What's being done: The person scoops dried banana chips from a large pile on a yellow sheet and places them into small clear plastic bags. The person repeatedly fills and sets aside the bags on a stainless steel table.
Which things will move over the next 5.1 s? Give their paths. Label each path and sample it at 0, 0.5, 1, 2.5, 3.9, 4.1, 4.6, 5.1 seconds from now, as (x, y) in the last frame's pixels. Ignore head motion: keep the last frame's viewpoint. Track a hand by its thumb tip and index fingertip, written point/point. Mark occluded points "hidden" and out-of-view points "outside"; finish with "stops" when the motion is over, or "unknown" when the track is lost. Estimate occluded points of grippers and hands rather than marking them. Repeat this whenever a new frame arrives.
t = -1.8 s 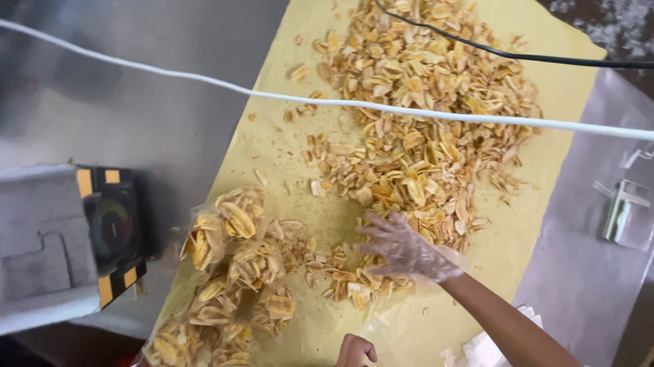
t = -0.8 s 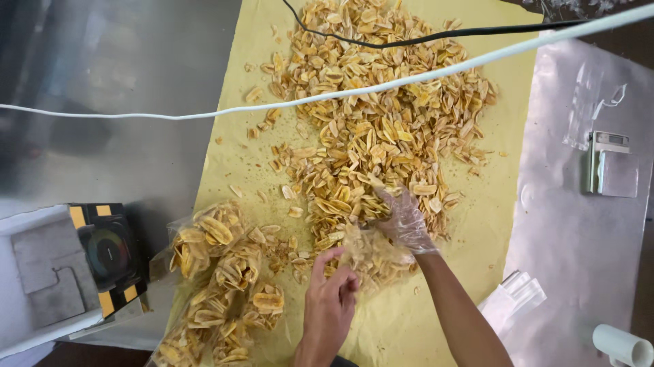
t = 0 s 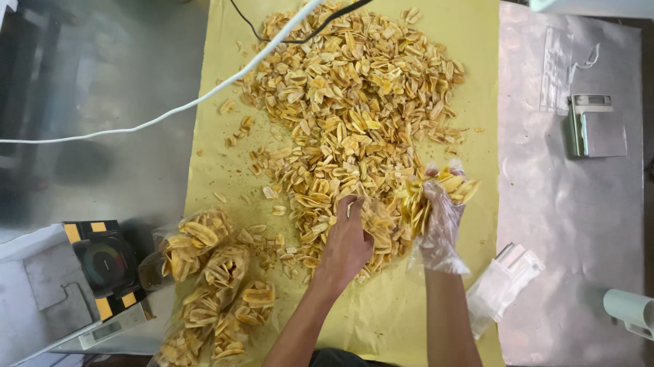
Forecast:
clear plastic bag of banana chips: (378, 229) (365, 214) (350, 213) (373, 231) (370, 233) (365, 235) (362, 282) outside
handful of banana chips: (434, 196) (387, 211) hidden hidden hidden hidden hidden hidden
left hand: (363, 236)/(359, 199) (363, 234)/(354, 191) (343, 237)/(328, 193) (361, 243)/(360, 201) (362, 248)/(350, 207) (363, 246)/(348, 207) (348, 317)/(350, 267) outside
right hand: (436, 193)/(447, 178) (368, 213)/(390, 199) (375, 222)/(404, 187) (373, 236)/(382, 215) (383, 227)/(393, 214) (368, 241)/(378, 217) (390, 298)/(394, 280) outside

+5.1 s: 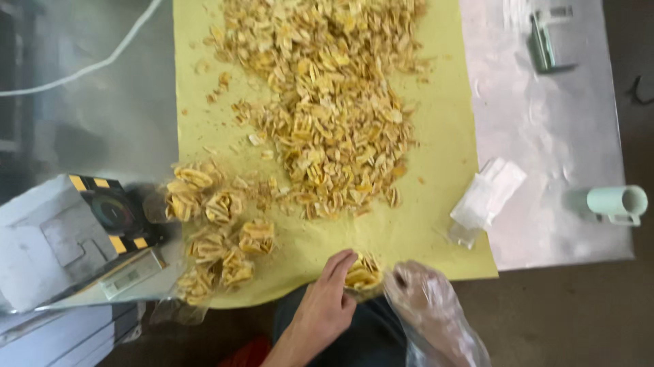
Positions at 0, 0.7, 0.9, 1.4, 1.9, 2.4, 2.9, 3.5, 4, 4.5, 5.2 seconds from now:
clear plastic bag of banana chips: (363, 273) (353, 275) (352, 270) (269, 165) (248, 164) (240, 168) stops
clear plastic bag of banana chips: hidden hidden hidden hidden hidden hidden hidden (491, 220) (481, 242) (511, 236) (518, 257)
bunch of empty clear plastic bags: hidden hidden hidden hidden hidden (463, 216) (486, 229) (486, 219) (498, 225) (497, 202) (497, 202)
left hand: (345, 296)/(354, 258) (333, 284)/(345, 268) (336, 260)/(348, 246) (267, 179)/(256, 164) (268, 187)/(252, 170) (332, 267)/(320, 245) (453, 237)/(437, 222) (489, 235)/(485, 231) (473, 222)/(462, 227) (521, 249)/(515, 239) (507, 231)/(503, 235)
right hand: (389, 285)/(397, 280) (384, 294)/(378, 275) (398, 282)/(392, 266) (423, 291)/(409, 274) (425, 264)/(427, 255) (455, 223)/(462, 221) (497, 239)/(491, 242) (499, 249)/(493, 247) (525, 215)/(515, 214) (511, 214)/(494, 217) (522, 227)/(511, 226)

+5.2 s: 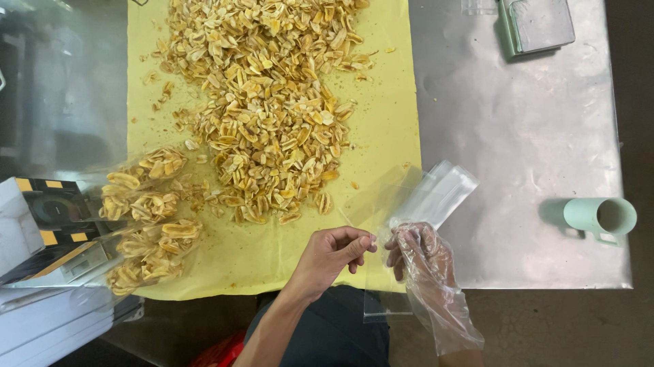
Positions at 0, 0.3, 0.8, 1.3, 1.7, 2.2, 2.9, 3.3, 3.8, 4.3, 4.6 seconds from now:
clear plastic bag of banana chips: (388, 267) (390, 262) (388, 256) (385, 250) (376, 238) (355, 201) (333, 192) (383, 219) (314, 245) (236, 244) (228, 248)
left hand: (366, 239)/(374, 243) (372, 245)/(376, 242) (376, 246)/(370, 243) (379, 233)/(365, 216) (366, 235)/(367, 234) (341, 238)/(346, 192) (384, 263)/(380, 255) (391, 279)/(395, 272) (289, 245)/(288, 230) (224, 274)/(221, 269) (224, 273)/(221, 268)
right hand: (402, 234)/(397, 233) (401, 240)/(398, 238) (393, 243)/(391, 246) (388, 246)/(380, 237) (392, 249)/(386, 241) (382, 246)/(381, 227) (380, 229)/(376, 208) (385, 245)/(377, 195) (319, 271)/(313, 254) (270, 224)/(277, 183) (263, 166)/(268, 130)

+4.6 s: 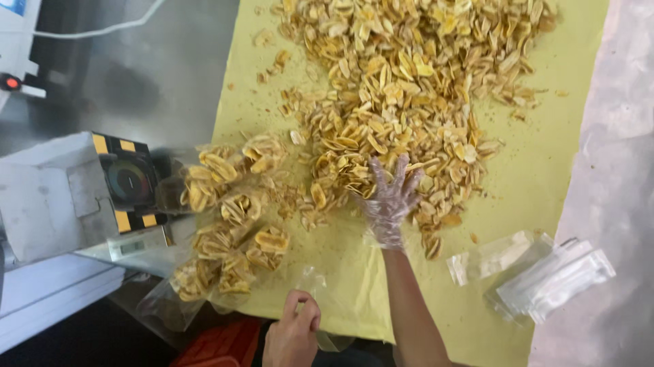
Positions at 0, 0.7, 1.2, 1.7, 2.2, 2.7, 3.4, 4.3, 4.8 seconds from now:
clear plastic bag of banana chips: (319, 296) (337, 251) (393, 217) (394, 215) (366, 200) (366, 199) (370, 195) (365, 209) (367, 310)
handful of banana chips: hidden (404, 145) (482, 200) (420, 211) hidden hidden hidden hidden hidden
left hand: (310, 324)/(312, 322) (321, 268)/(324, 268) (377, 231)/(374, 195) (384, 228)/(377, 188) (355, 214)/(349, 179) (353, 212)/(349, 177) (357, 208)/(351, 171) (349, 232)/(348, 193) (341, 339)/(356, 306)
right hand: (353, 190)/(381, 158) (399, 157)/(415, 138) (458, 211)/(460, 195) (399, 227)/(424, 198) (426, 172)/(459, 152) (385, 148)/(410, 123) (415, 176)/(447, 166) (385, 219)/(393, 217) (391, 333)/(396, 332)

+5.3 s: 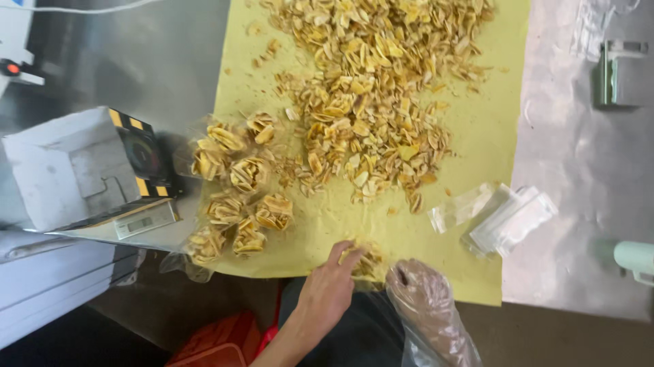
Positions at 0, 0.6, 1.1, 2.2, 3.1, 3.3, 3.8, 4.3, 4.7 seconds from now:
clear plastic bag of banana chips: (368, 263) (317, 200) (292, 185) stops
clear plastic bag: (462, 207) (462, 207) (462, 207) (442, 208) (520, 255) (541, 263) (551, 280) (557, 289) (561, 302)
left hand: (343, 280)/(356, 254) (309, 214)/(305, 186) (309, 209)/(289, 189) (428, 225)/(427, 197) (521, 300)/(515, 282) (539, 262)/(531, 260) (549, 275)/(539, 275) (555, 282)/(545, 280) (564, 289)/(554, 287)
right hand: (395, 283)/(394, 278) (403, 279)/(397, 267) (391, 267)/(398, 258) (476, 297)/(486, 291) (530, 255)/(514, 253) (558, 274)/(541, 271) (557, 288)/(543, 287) (565, 297)/(550, 293) (560, 300)/(546, 299)

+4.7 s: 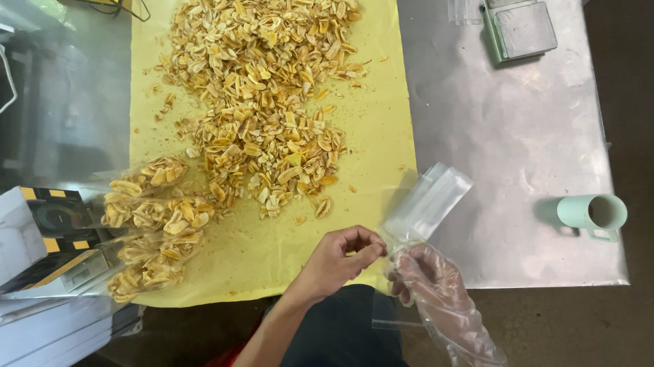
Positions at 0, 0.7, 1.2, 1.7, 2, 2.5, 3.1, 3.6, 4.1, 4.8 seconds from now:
clear plastic bag: (399, 263) (392, 247) (391, 249) (383, 233) (330, 204) (301, 209) (387, 194) (373, 222) (364, 226) (272, 269)
left hand: (379, 249)/(381, 250) (380, 239)/(374, 227) (382, 254)/(379, 240) (359, 241)/(369, 231) (340, 235)/(347, 201) (378, 252)/(373, 245) (394, 263)/(392, 258) (392, 278)/(392, 271) (361, 250)/(359, 246) (272, 298)/(273, 297)
right hand: (398, 262)/(392, 264) (406, 243)/(409, 236) (398, 253)/(399, 245) (389, 254)/(394, 250) (390, 244)/(396, 233) (388, 246)/(380, 231) (400, 231)/(394, 208) (393, 229)/(386, 203) (352, 240)/(356, 222) (276, 208)/(279, 175)

